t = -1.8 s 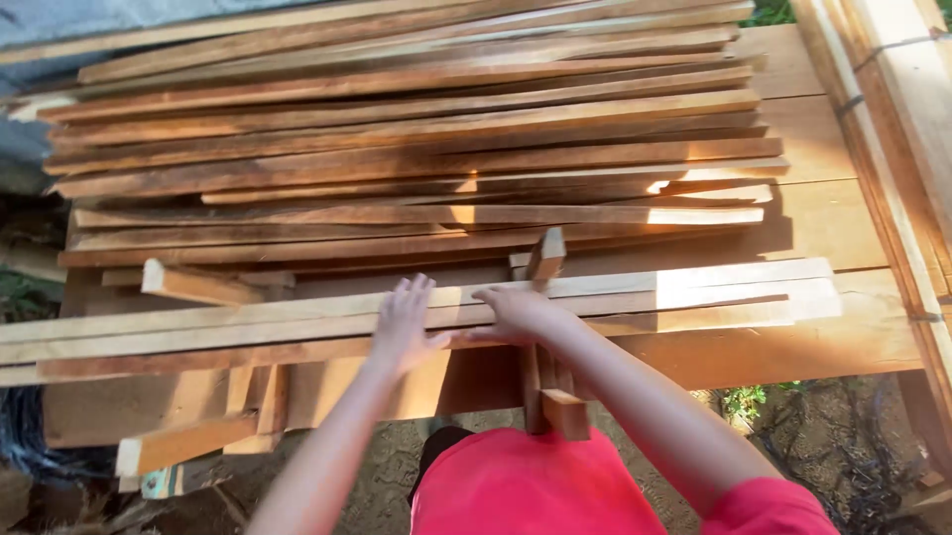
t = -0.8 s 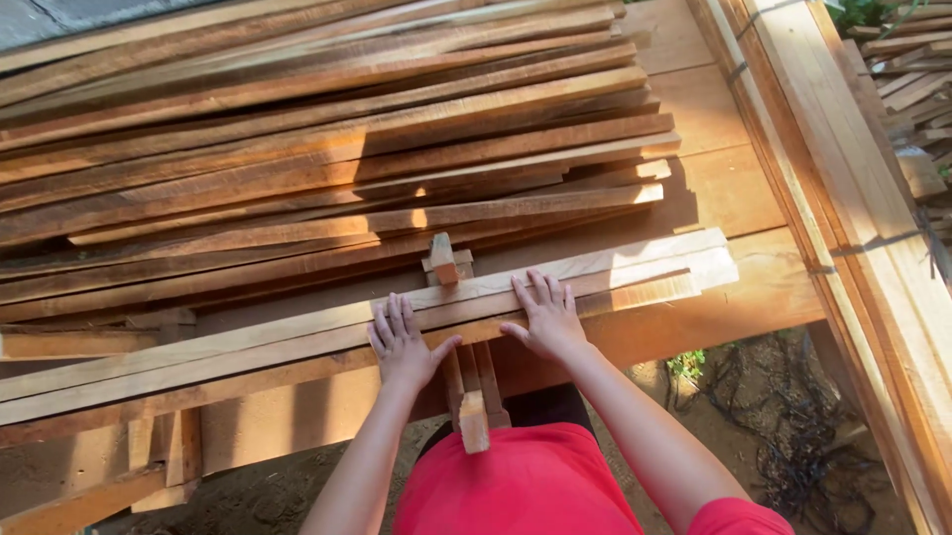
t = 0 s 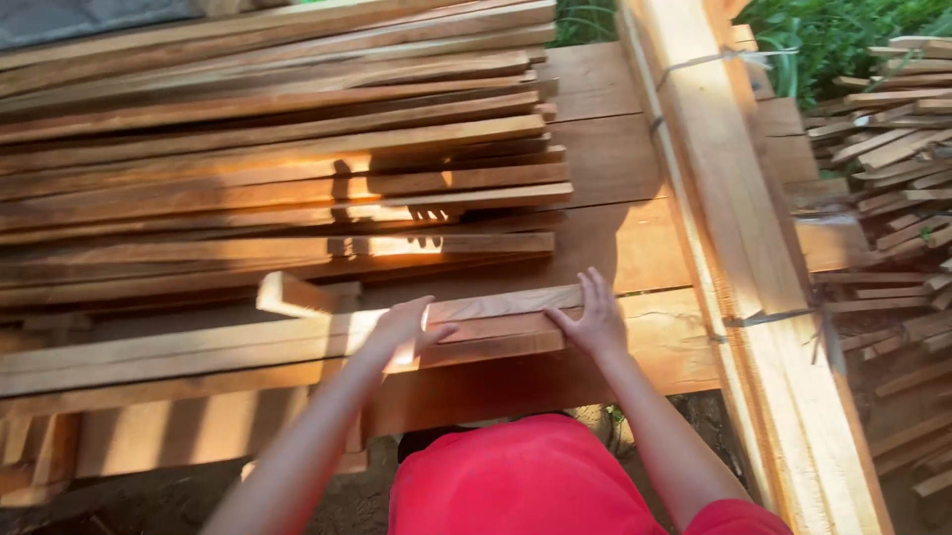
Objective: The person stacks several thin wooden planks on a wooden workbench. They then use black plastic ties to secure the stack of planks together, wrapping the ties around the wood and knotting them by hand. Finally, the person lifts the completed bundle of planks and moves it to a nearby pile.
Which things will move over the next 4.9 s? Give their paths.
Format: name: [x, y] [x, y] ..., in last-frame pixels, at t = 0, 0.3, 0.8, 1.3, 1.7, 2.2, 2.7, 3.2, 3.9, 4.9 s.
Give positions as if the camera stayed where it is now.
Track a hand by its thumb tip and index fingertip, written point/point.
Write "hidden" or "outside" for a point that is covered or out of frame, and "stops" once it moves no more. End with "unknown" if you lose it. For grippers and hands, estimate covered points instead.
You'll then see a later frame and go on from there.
stack of thin wooden planks: [268, 352] [326, 346] [339, 332] [345, 333] [342, 330] [337, 329] [334, 341] [342, 335] [327, 343] [334, 341]
left hand: [455, 328]/[430, 298] [497, 327]/[470, 296] [497, 324]/[471, 296] [500, 329]/[473, 299] [501, 317]/[479, 294] [510, 311]/[488, 290] [525, 314]/[509, 296] [523, 317]/[508, 294] [497, 324]/[480, 300] [491, 323]/[475, 301]
right hand: [546, 314]/[581, 276] [569, 295]/[584, 278] [559, 288]/[574, 307] [540, 293]/[561, 307] [543, 289]/[547, 304] [549, 292]/[554, 307] [583, 294]/[583, 305] [600, 284]/[605, 295] [582, 260]/[571, 280] [588, 305]/[574, 324]

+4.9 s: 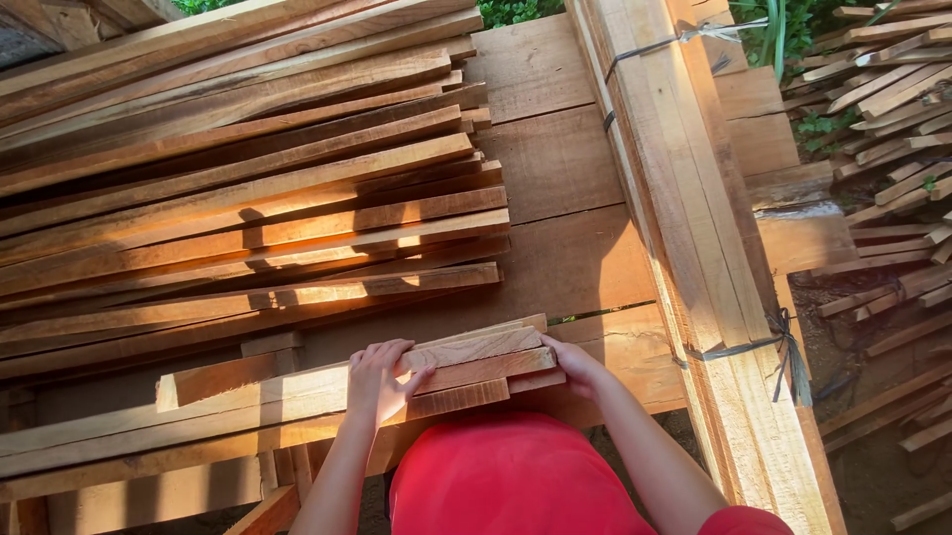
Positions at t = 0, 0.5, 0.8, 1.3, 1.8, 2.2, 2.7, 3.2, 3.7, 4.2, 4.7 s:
right hand: [540, 329]/[529, 346] [537, 338]/[544, 347] [503, 347]/[537, 347] [521, 356]/[512, 349] [513, 355]/[504, 354] [527, 349]/[516, 359] [546, 343]/[531, 344] [548, 343]/[532, 342] [573, 293]/[552, 303] [529, 299]/[515, 311] [522, 381]/[517, 363]

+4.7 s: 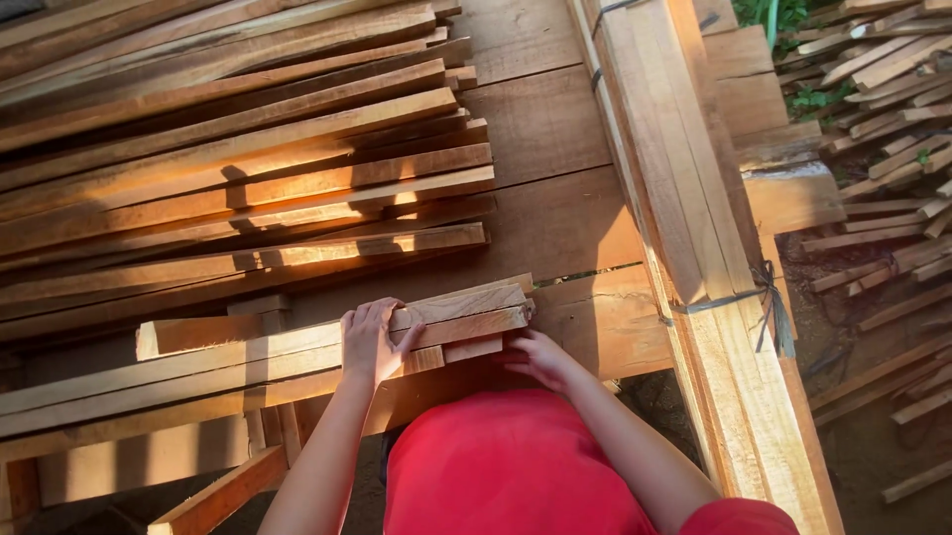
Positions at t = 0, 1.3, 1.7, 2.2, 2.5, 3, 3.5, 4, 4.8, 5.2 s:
left hand: [422, 328]/[400, 306] [428, 348]/[404, 306] [427, 348]/[403, 309] [407, 342]/[385, 311] [401, 316]/[387, 307] [415, 296]/[409, 308] [454, 296]/[446, 298] [457, 297]/[449, 296] [449, 291]/[447, 293] [453, 321]/[440, 303]
right hand: [508, 345]/[505, 329] [519, 263]/[504, 273] [521, 306]/[523, 296] [492, 307]/[496, 300] [503, 295]/[503, 283] [500, 302]/[495, 285] [522, 297]/[513, 275] [521, 255]/[507, 274] [528, 274]/[532, 276] [520, 330]/[523, 311]

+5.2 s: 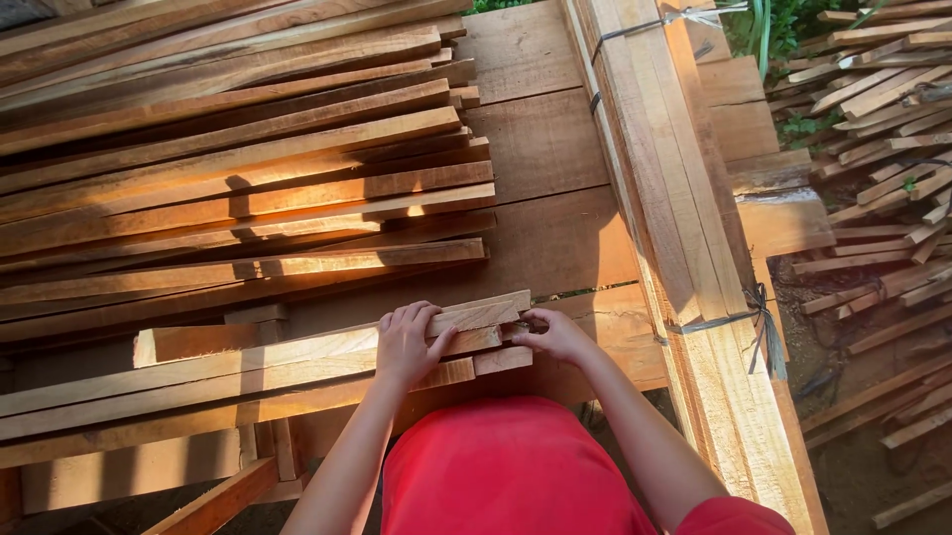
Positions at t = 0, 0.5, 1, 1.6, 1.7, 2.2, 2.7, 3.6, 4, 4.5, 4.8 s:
left hand: [451, 331]/[438, 313] [482, 394]/[465, 310] [475, 380]/[471, 314] [476, 379]/[471, 315] [475, 379]/[471, 314] [471, 377]/[471, 315] [479, 362]/[467, 310] [487, 322]/[483, 301] [483, 348]/[478, 328] [490, 380]/[461, 301] [460, 387]/[439, 316]
right hand: [516, 342]/[520, 323] [525, 332]/[528, 318] [519, 268]/[504, 279] [515, 361]/[519, 335] [519, 361]/[522, 339] [553, 318]/[554, 304] [518, 280]/[508, 277] [522, 286]/[503, 287] [537, 287]/[524, 282] [498, 335]/[515, 327] [507, 330]/[518, 329]

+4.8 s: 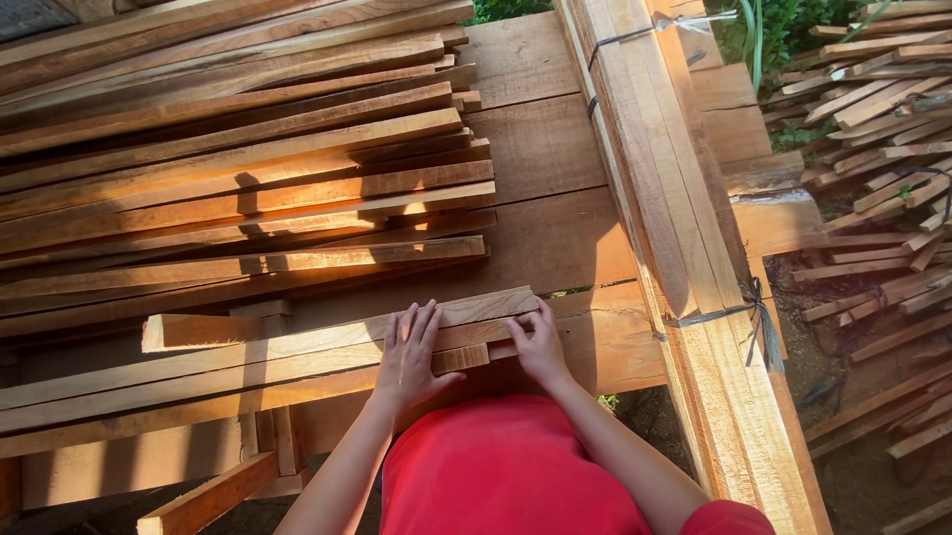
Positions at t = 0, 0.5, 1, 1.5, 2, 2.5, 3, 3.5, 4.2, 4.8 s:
stack of thin wooden planks: [253, 376] [252, 376] [253, 373] [257, 370] [255, 375] [248, 374] [207, 378] [110, 399] [108, 396] [59, 413]
left hand: [459, 381]/[439, 310] [458, 375]/[450, 347] [493, 366]/[485, 339] [515, 363]/[508, 330] [497, 369]/[489, 302] [474, 370]/[452, 304] [377, 334]/[371, 298] [275, 383]/[279, 354] [251, 402]/[255, 376] [82, 461]/[41, 403]
right hand: [506, 325]/[517, 325] [548, 270]/[528, 273] [522, 281]/[505, 284] [526, 282]/[511, 277] [524, 287]/[515, 277] [579, 254]/[564, 254] [399, 315]/[398, 294] [290, 382]/[301, 345] [301, 371]/[312, 340] [77, 468]/[66, 392]

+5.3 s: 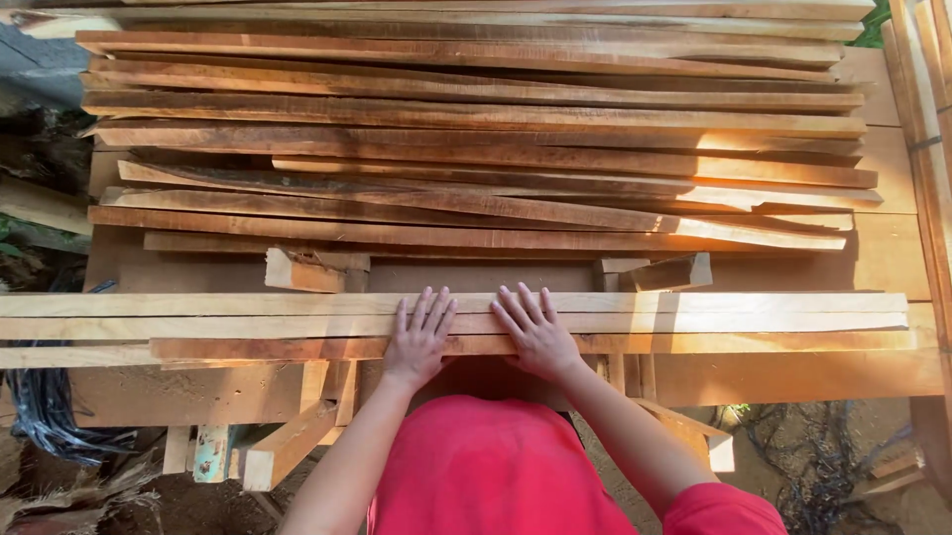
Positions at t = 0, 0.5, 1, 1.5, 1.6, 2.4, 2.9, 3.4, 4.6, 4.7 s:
stack of thin wooden planks: [461, 322] [435, 325] [420, 329] [414, 332] [408, 330] [424, 322] [463, 325] [459, 321] [447, 322] [444, 321]
left hand: [438, 351]/[454, 303] [447, 368]/[451, 369] [416, 353]/[443, 343] [417, 352]/[438, 346] [406, 345]/[427, 341] [372, 322]/[407, 337] [470, 374]/[454, 305] [444, 349]/[463, 297] [455, 357]/[446, 305] [424, 355]/[427, 302]
right hand: [511, 362]/[495, 305] [468, 323]/[495, 294] [464, 313]/[482, 297] [465, 323]/[478, 309] [458, 325]/[471, 310] [455, 364]/[465, 292] [492, 372]/[507, 309] [495, 367]/[507, 290] [465, 363]/[477, 287] [462, 361]/[477, 287]

